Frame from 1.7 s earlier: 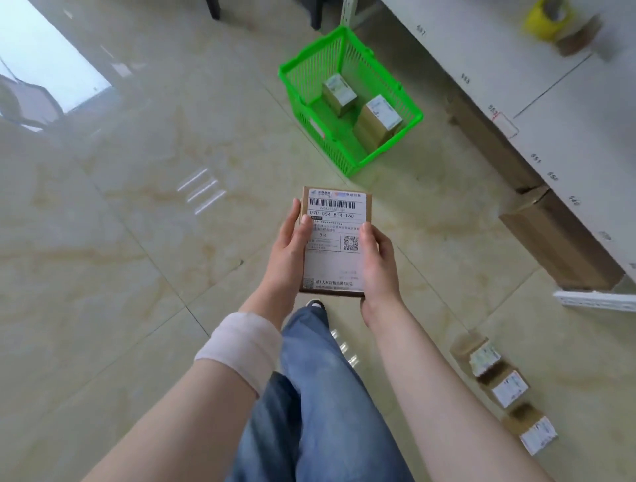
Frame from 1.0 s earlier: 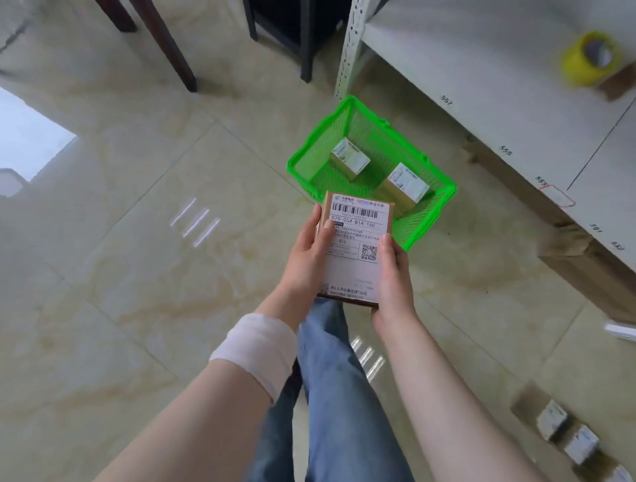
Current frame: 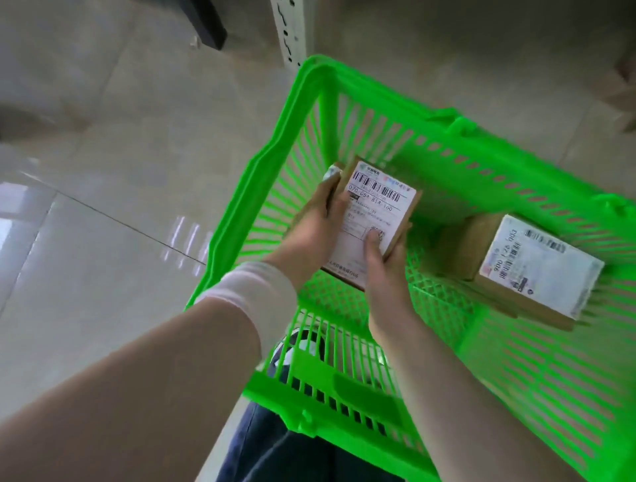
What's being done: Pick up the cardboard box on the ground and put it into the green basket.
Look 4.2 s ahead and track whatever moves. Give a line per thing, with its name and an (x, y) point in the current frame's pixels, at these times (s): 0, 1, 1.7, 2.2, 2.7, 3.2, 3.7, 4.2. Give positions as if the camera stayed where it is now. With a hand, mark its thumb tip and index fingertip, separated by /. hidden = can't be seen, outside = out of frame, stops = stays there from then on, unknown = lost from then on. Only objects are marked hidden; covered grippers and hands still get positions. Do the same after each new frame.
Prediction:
cardboard box with QR-code label: (370, 223) (372, 233) (359, 190) (352, 186) stops
left hand: (347, 188)/(339, 170) (333, 179)/(329, 178) (300, 188)/(298, 192) unknown
right hand: (368, 230)/(395, 216) (454, 258)/(416, 259) (432, 191)/(403, 200) unknown

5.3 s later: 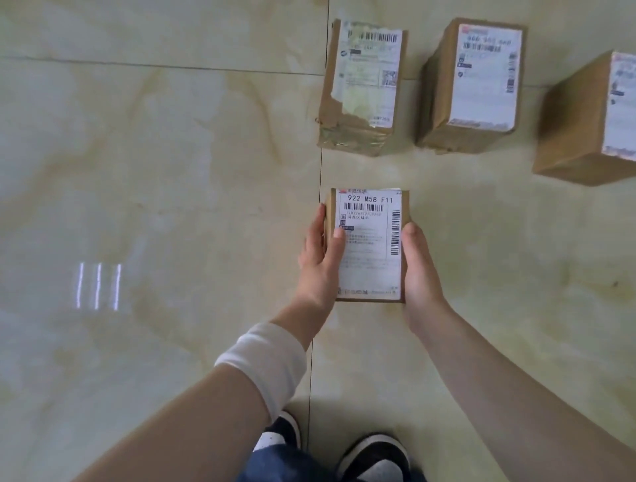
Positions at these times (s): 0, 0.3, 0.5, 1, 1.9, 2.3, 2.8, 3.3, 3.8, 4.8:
cardboard box labeled 922 M58 F11: (369, 244) (376, 244) (416, 244) hidden hidden hidden outside outside outside outside
left hand: (348, 221)/(327, 197) (342, 214)/(331, 191) (357, 155)/(326, 109) unknown
right hand: (398, 218)/(384, 215) (410, 215)/(403, 202) (535, 158)/(488, 149) unknown

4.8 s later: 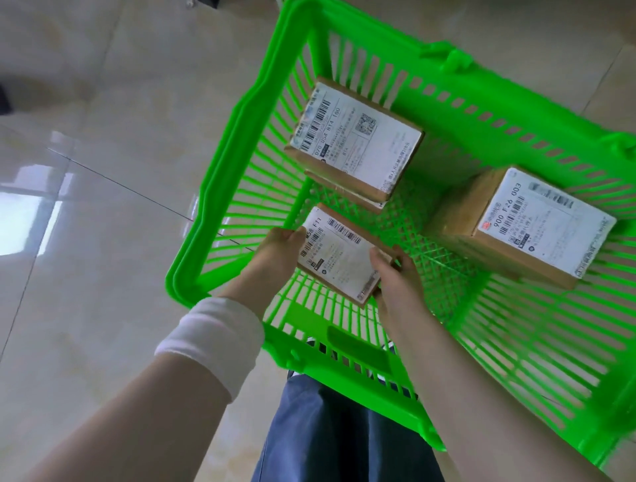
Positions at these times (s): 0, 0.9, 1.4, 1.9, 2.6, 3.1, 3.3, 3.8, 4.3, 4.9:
cardboard box labeled 922 M58 F11: (340, 253) (324, 242) (309, 231) stops
right hand: (366, 253)/(378, 248) (359, 246)/(362, 244) outside unknown

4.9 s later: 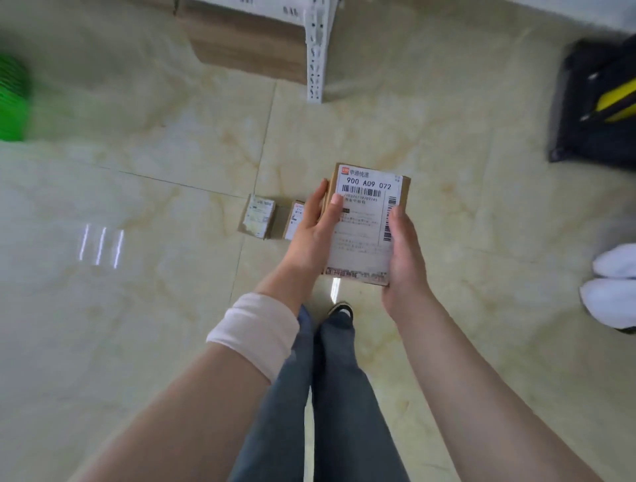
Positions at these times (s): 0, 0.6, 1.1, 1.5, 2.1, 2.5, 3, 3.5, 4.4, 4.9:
cardboard box labeled 900 A09 072: (364, 225) outside outside outside outside outside outside outside outside outside
left hand: (341, 196)/(330, 180) outside outside outside outside outside outside outside outside outside
right hand: (386, 208)/(375, 205) outside outside outside outside outside outside outside outside outside

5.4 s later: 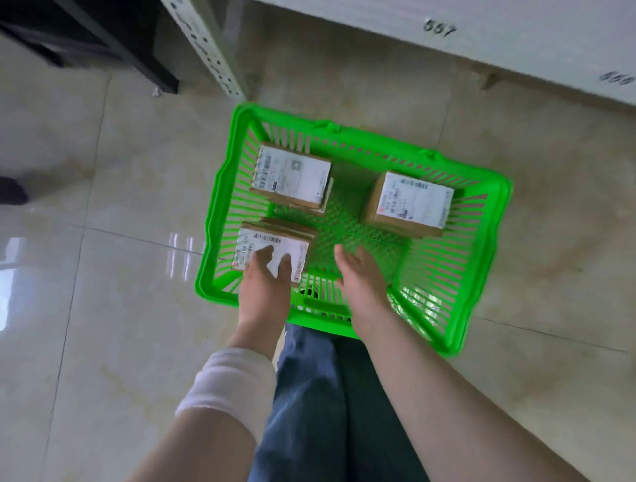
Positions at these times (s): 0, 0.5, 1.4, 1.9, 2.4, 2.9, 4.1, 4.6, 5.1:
left hand: (286, 253)/(271, 244) (604, 385)/(553, 359) outside outside outside outside unknown
right hand: (332, 246)/(354, 243) outside outside outside outside outside unknown

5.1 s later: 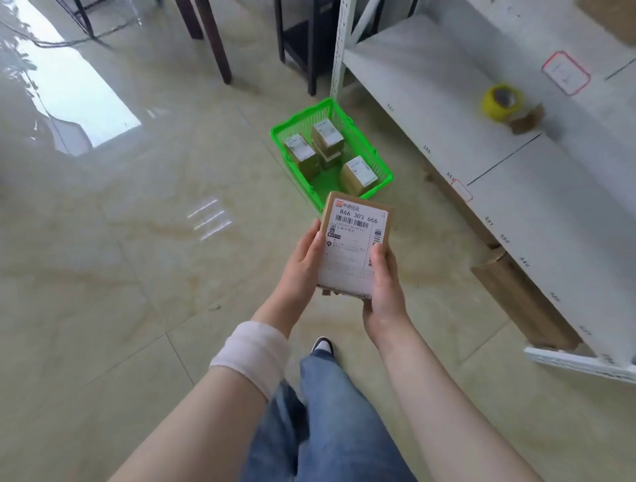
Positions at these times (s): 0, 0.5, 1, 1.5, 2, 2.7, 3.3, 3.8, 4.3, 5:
cardboard box labeled 866 303 666: (353, 245) (303, 122) (336, 111) (332, 164) (326, 178) (330, 181) (329, 201) (328, 194) stops
left hand: (323, 231)/(326, 217) (282, 104)/(287, 107) (327, 94)/(330, 100) (337, 152)/(332, 153) (334, 164)/(329, 166) (325, 166)/(321, 171) (319, 190)/(319, 192) (330, 173)/(328, 175) (385, 148)/(380, 159) (509, 406)/(504, 408)
right hand: (370, 239)/(368, 235) (316, 118)/(318, 129) (345, 114)/(346, 121) (338, 166)/(343, 167) (329, 178)/(332, 177) (335, 180)/(335, 189) (335, 207)/(336, 210) (336, 179)/(345, 194) (396, 173)/(398, 187) (506, 452)/(511, 451)

